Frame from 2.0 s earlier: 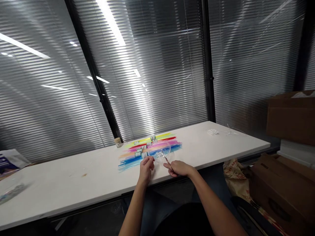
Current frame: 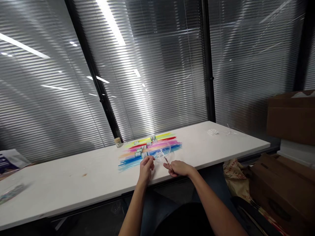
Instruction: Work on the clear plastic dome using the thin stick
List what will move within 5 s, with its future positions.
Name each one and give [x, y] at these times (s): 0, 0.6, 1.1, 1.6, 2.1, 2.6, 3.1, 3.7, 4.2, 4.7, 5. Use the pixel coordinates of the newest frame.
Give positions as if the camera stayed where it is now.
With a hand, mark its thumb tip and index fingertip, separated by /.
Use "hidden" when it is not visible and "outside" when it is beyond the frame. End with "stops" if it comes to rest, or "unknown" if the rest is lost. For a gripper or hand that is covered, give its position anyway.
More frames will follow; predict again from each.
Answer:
right hand: [162, 165]/[176, 175] [162, 165]/[176, 176] [162, 167]/[176, 176] [163, 166]/[176, 176] [163, 164]/[176, 175] [162, 164]/[175, 174] [162, 164]/[176, 174] [167, 170]/[177, 175] [166, 170]/[177, 176] [163, 163]/[176, 174] [163, 164]/[177, 175]

